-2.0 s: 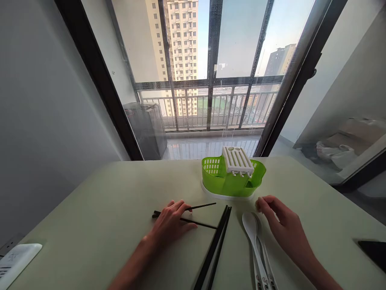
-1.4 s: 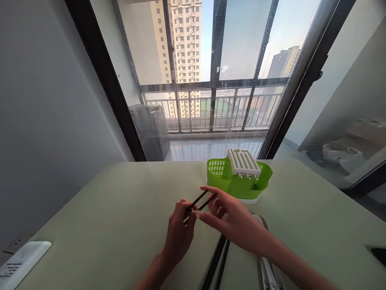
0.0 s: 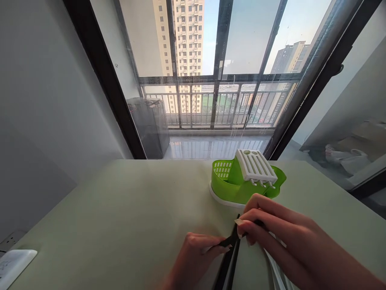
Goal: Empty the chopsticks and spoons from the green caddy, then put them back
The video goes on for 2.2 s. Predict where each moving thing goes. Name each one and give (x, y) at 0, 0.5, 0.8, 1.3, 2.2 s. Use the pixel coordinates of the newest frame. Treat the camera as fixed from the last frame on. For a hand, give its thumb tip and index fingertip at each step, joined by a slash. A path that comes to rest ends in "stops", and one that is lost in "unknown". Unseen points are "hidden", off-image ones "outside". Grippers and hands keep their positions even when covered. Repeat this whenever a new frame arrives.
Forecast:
pair of black chopsticks: (240, 234) (257, 143) (231, 163) (230, 161) (225, 164)
left hand: (229, 249)/(232, 254) (180, 204)/(196, 211) (178, 204)/(190, 215) (180, 204)/(190, 215) (222, 247)/(220, 248)
right hand: (243, 232)/(250, 258) (273, 123)/(269, 138) (234, 139)/(236, 151) (229, 146)/(235, 151) (232, 150)/(237, 142)

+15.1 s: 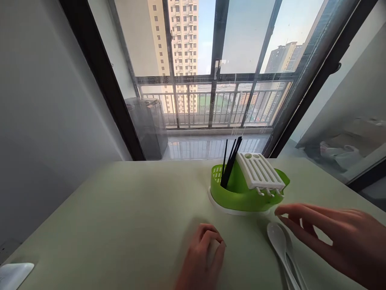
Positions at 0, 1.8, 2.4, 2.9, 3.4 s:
white soup spoon: (282, 254) hidden (236, 191) stops

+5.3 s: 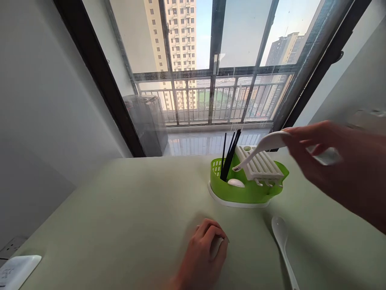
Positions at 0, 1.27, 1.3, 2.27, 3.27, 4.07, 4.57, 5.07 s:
white soup spoon: (262, 147) (221, 175) stops
white soup spoon: (283, 250) (283, 250) (283, 250) hidden (179, 169) (211, 154) (208, 164) (209, 163)
left hand: (223, 241)/(226, 245) (223, 241)/(226, 244) (223, 241)/(226, 244) (220, 233)/(220, 230) (166, 168)/(167, 167) (205, 152)/(208, 150) (199, 165)/(207, 159) unknown
right hand: (282, 143)/(284, 136) (235, 183)/(233, 185) (238, 184)/(234, 186) unknown

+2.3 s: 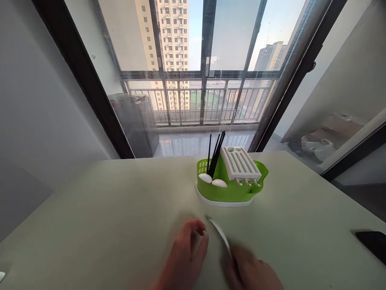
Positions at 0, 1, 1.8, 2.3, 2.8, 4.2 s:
white soup spoon: hidden (165, 173) (199, 157) (195, 166) stops
green utensil caddy: (231, 180) (231, 180) (231, 180) (231, 180) hidden (287, 161)
left hand: (204, 236)/(205, 232) (145, 172)/(148, 171) (191, 155)/(195, 153) (186, 167)/(194, 161) unknown

